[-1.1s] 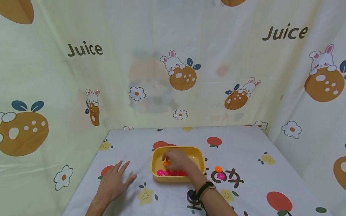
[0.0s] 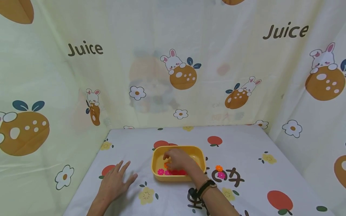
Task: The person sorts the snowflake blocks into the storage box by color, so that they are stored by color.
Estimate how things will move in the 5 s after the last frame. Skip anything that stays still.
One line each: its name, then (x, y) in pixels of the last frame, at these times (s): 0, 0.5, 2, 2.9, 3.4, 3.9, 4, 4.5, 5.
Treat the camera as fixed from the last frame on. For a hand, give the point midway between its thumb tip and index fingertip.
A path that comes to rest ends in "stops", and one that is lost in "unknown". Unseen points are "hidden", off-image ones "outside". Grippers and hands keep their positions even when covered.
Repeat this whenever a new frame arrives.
orange snowflake block: (219, 168) (219, 168) (219, 168) (219, 167) (219, 167) (219, 160) (218, 159) (206, 155) (182, 155)
right hand: (171, 161) (176, 155) (221, 157) (221, 166) (222, 166) (221, 159) (220, 158) (209, 153) (185, 155)

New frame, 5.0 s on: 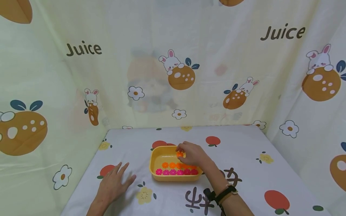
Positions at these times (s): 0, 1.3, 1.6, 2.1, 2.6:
orange snowflake block: (181, 155) (158, 162) stops
right hand: (183, 155) (162, 162) stops

